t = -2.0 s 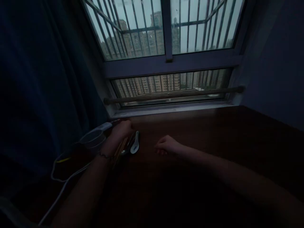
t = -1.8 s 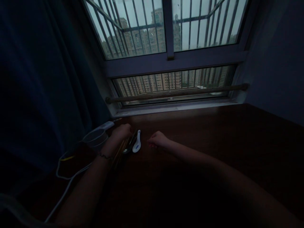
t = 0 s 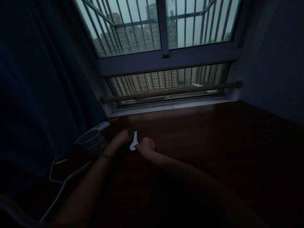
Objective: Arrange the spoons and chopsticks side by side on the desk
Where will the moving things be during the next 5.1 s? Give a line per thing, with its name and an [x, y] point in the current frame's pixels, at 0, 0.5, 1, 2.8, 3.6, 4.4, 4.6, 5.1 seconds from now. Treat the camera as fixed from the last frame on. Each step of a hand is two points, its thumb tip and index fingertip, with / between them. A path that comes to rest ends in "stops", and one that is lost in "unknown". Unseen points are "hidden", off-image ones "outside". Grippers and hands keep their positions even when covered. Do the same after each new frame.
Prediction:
white ceramic soup spoon: [135, 142] [135, 141] [135, 141] [190, 133] [206, 137] stops
pair of metal spoons: [129, 141] [129, 140] [129, 141] [153, 135] hidden [189, 141] stops
left hand: [132, 139]/[128, 139] [131, 139]/[128, 140] [133, 139]/[129, 141] [158, 130]/[154, 134] unknown
right hand: [135, 147]/[141, 146] [137, 146]/[141, 146] [137, 146]/[140, 146] [196, 138]/[195, 140] [213, 142]/[213, 145] [212, 141]/[213, 146] [210, 140]/[212, 145] [202, 149]/[204, 156]

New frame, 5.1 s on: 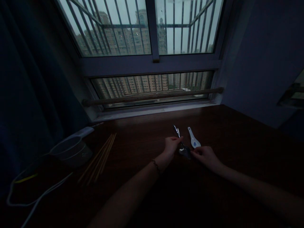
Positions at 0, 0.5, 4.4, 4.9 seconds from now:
bunch of wooden chopsticks: [100, 159] [100, 159] [137, 147] [170, 150]
right hand: [191, 152]/[193, 157] [193, 152]/[195, 157] [154, 218]/[156, 208] [174, 168]/[167, 151]

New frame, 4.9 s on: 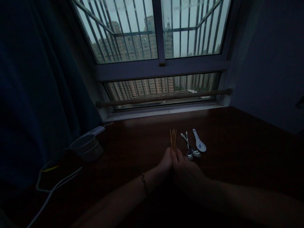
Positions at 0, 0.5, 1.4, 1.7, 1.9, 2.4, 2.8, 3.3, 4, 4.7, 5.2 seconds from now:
bunch of wooden chopsticks: [174, 150] [173, 151] [175, 152] [175, 152] [176, 152] [180, 151] stops
gray plastic cup: [87, 148] [87, 148] [87, 148] [87, 148] [87, 148] [87, 148] [86, 147] [87, 148] [146, 161] [199, 113] [211, 125]
right hand: [177, 168]/[171, 151] [177, 170]/[173, 162] [179, 171]/[175, 163] [179, 173]/[173, 163] [180, 173]/[175, 164] [184, 172]/[179, 162] outside/[148, 215] outside [155, 197]/[165, 156] [188, 126]/[197, 115] [204, 132]/[215, 125]

